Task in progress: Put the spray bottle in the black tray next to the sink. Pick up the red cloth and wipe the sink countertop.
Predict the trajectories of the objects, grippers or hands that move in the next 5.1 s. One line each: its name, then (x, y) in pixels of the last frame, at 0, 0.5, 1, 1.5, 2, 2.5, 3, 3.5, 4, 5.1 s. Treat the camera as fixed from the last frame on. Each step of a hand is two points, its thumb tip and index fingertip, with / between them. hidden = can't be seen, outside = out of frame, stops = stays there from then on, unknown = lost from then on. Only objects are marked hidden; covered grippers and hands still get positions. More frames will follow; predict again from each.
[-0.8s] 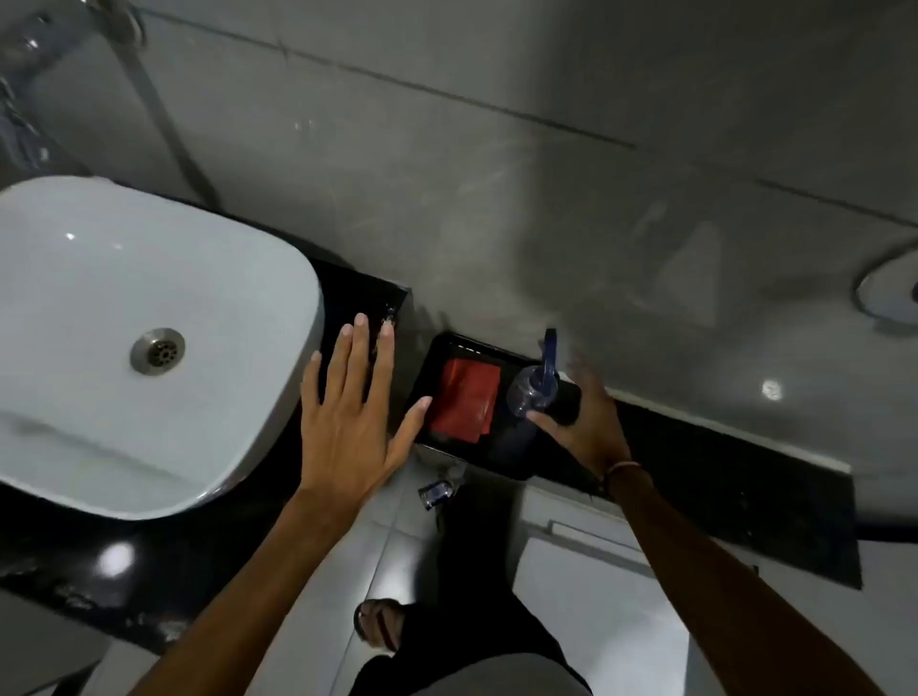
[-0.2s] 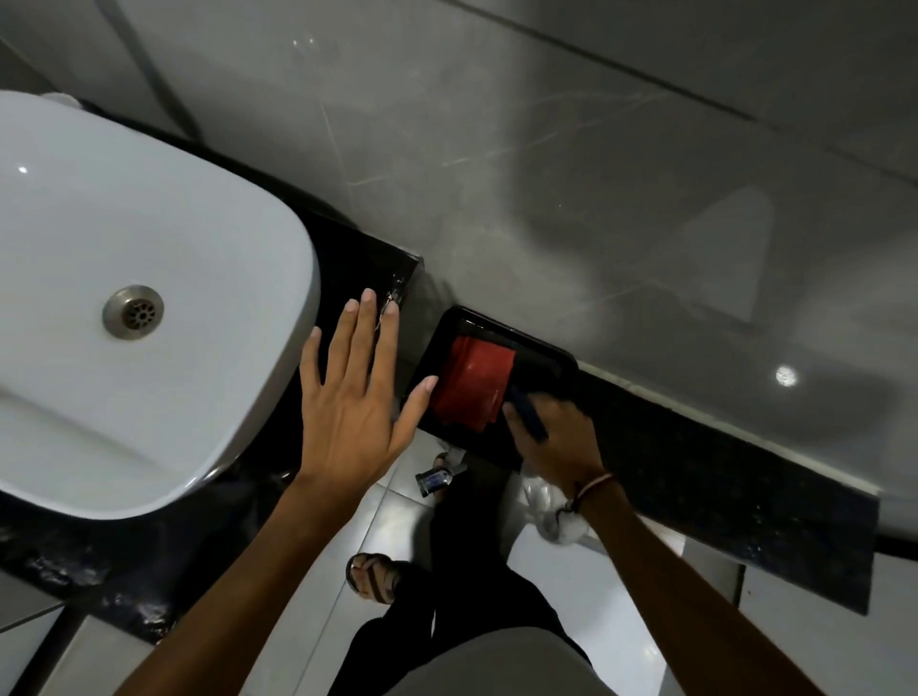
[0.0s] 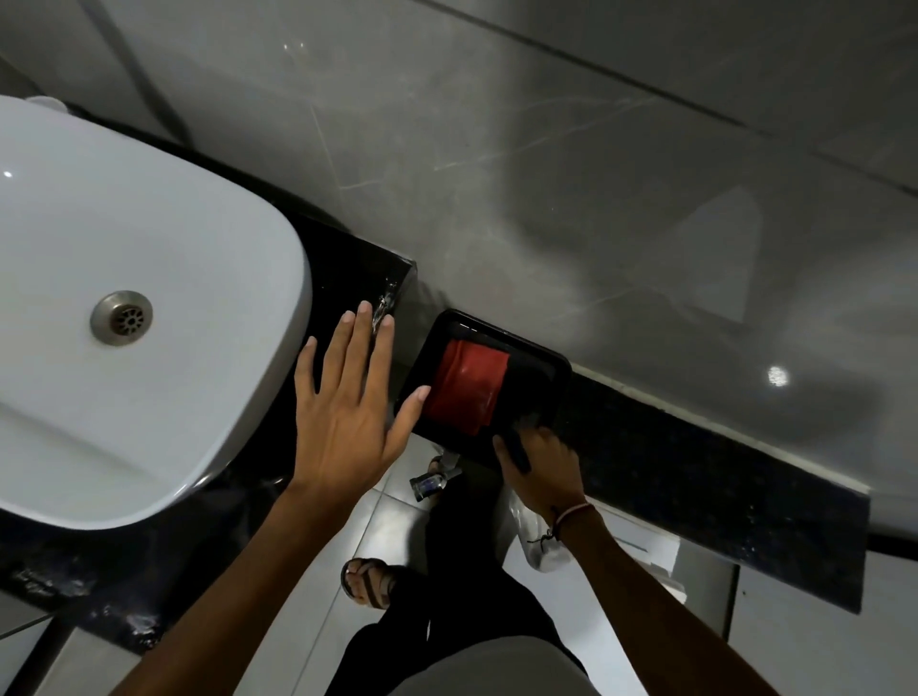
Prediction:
clear spray bottle with blue trigger: (531, 509) (528, 512) (537, 467) (541, 375) stops
red cloth: (468, 386) (468, 386) (468, 386) (468, 386) (464, 382) (423, 269) (354, 295) (308, 401) (367, 293) (170, 633)
left hand: (415, 381)/(374, 319) (406, 383)/(364, 322) (394, 381)/(347, 316) (394, 370)/(347, 305) (350, 363)/(301, 298) (209, 420)/(157, 349) (186, 457)/(156, 375) (191, 463)/(169, 386) (152, 469)/(151, 393) (233, 613)/(179, 586)
right hand: (497, 438)/(511, 445) (490, 431)/(508, 444) (518, 402)/(535, 418) (508, 377)/(566, 349) (458, 389)/(487, 402) (403, 305)/(427, 256) (357, 284)/(343, 238) (282, 421)/(305, 371) (365, 281)/(353, 255) (39, 476)/(40, 466)

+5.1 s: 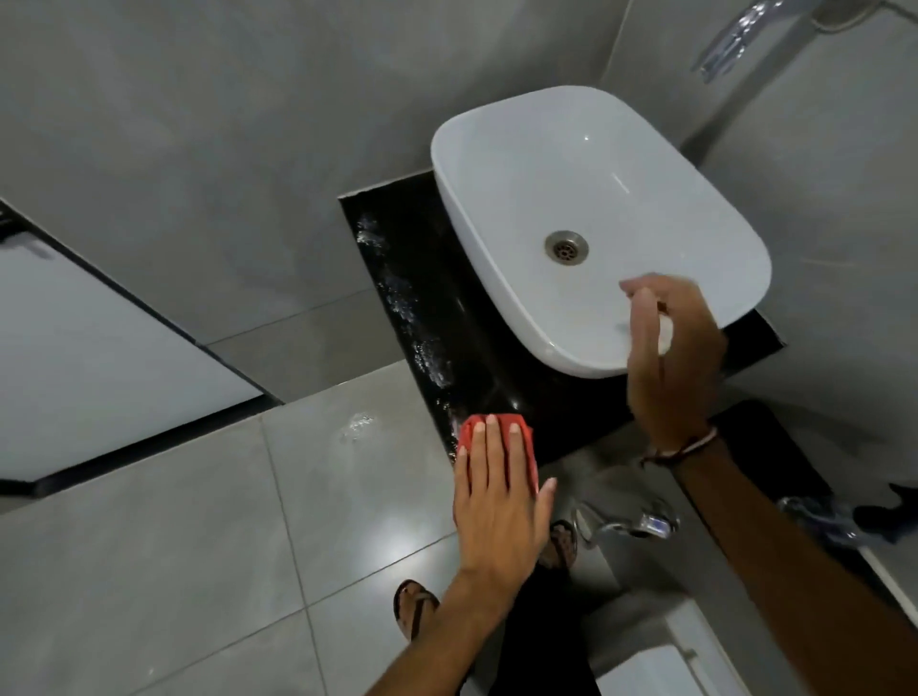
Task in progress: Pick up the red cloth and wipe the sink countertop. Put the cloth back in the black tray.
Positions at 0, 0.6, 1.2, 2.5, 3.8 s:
red cloth: (496, 451) (459, 393) (437, 347) (411, 268) (661, 466)
left hand: (546, 474)/(508, 428) (467, 429)/(474, 385) (461, 373)/(488, 345) (424, 278)/(445, 257) (662, 457)/(670, 429)
right hand: (649, 293)/(629, 289) (583, 329)/(596, 309) (576, 336)/(582, 306) (577, 337)/(585, 306) (766, 416)/(718, 415)

